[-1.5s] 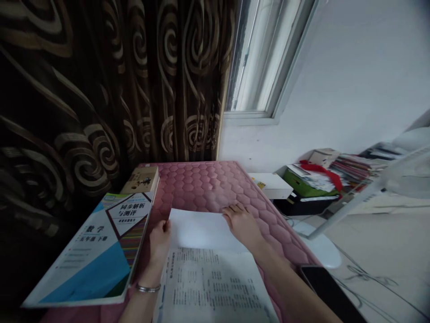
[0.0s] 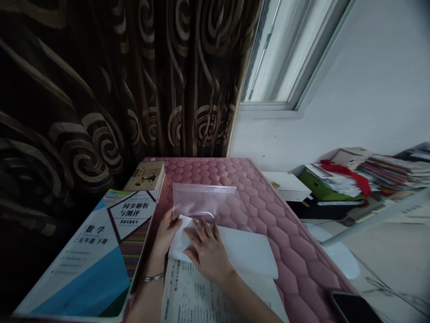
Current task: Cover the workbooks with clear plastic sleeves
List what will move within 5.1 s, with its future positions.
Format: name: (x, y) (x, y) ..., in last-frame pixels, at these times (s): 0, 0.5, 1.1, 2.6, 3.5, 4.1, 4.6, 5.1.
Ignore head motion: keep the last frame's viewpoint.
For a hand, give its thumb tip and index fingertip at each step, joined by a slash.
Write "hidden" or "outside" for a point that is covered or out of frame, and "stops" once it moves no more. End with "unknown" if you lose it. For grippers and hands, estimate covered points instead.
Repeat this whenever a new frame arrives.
left hand: (184, 219)/(180, 206) (183, 218)/(179, 205) (183, 220)/(179, 204) (175, 223)/(172, 217) (174, 220)/(173, 217) (176, 222)/(176, 214) (174, 223)/(169, 213) (175, 217)/(168, 208)
right hand: (188, 251)/(185, 230) (185, 256)/(181, 232) (188, 246)/(184, 228) (249, 225)/(246, 222) (244, 220)/(239, 219) (245, 218)/(244, 216) (245, 218)/(244, 220) (251, 213)/(250, 220)

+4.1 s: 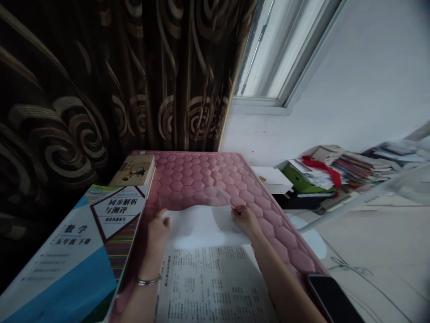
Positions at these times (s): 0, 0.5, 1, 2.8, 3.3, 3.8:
clear plastic book sleeve: (197, 208) (198, 207) (201, 202) stops
left hand: (166, 218)/(166, 210) (164, 219)/(159, 209) (165, 213)/(158, 204) (167, 214)/(164, 207) stops
right hand: (234, 212)/(233, 210) (234, 212)/(233, 214) (240, 207)/(239, 214) (244, 211)/(247, 219) (242, 217)/(244, 217) unknown

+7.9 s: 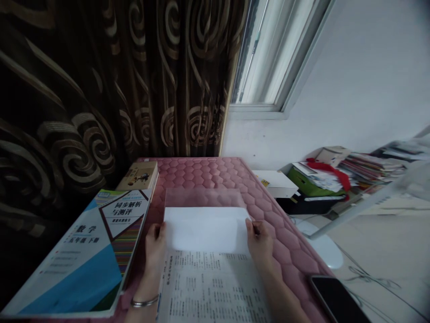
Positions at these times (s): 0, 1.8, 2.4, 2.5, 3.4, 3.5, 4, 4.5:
clear plastic book sleeve: (205, 213) (204, 226) (204, 229) (204, 227) (204, 224) (204, 224) (205, 220) (206, 217)
left hand: (168, 225)/(166, 230) (165, 228)/(164, 225) (165, 229)/(164, 225) (166, 228)/(164, 225) (174, 228)/(172, 228) (173, 228)/(172, 229) (176, 227)/(172, 226) (176, 222)/(171, 226)

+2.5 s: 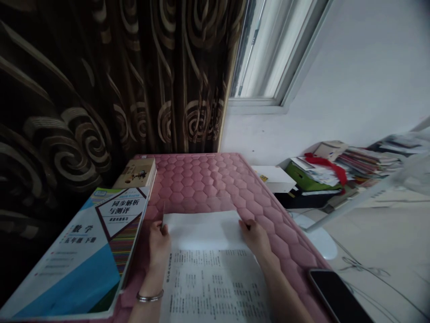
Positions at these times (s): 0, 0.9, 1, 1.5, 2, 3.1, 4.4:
brown and white workbook: (210, 263) (209, 262) (208, 262) (209, 260) (210, 258) (208, 255) (211, 254)
clear plastic book sleeve: (203, 224) (203, 221) (203, 221) (204, 218) (205, 214) stops
left hand: (164, 226)/(162, 223) (172, 226)/(170, 226) (172, 226)/(171, 227) (175, 226)/(170, 224) (174, 220)/(169, 224) unknown
right hand: (241, 221)/(241, 228) (244, 220)/(244, 227) (243, 220)/(244, 228) (244, 217)/(245, 219) (246, 216)/(245, 224) stops

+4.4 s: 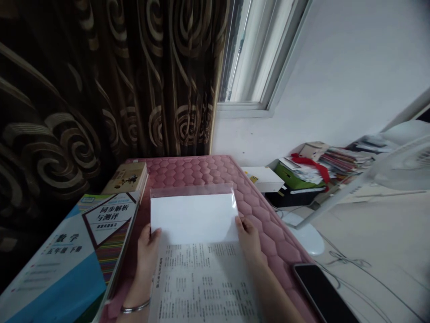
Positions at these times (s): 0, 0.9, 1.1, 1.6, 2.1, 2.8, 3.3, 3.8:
left hand: (164, 231)/(159, 231) (163, 227)/(160, 230) (163, 227)/(160, 229) (163, 226)/(159, 229) (158, 228)/(150, 230) (158, 226)/(156, 232) (156, 227)/(153, 232) (162, 228)/(154, 226)

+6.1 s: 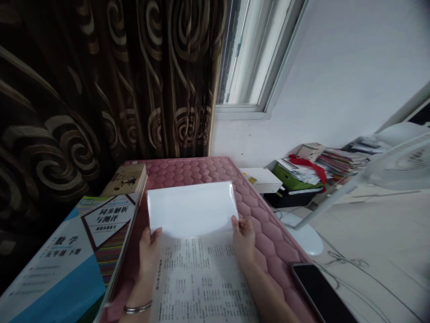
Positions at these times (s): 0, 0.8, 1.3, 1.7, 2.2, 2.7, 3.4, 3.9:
right hand: (234, 217)/(236, 224) (234, 218)/(236, 225) (233, 218)/(236, 223) (236, 218)/(231, 220) (236, 217)/(233, 223) (235, 220)/(233, 226) (225, 206)/(225, 208) (223, 208)/(224, 209)

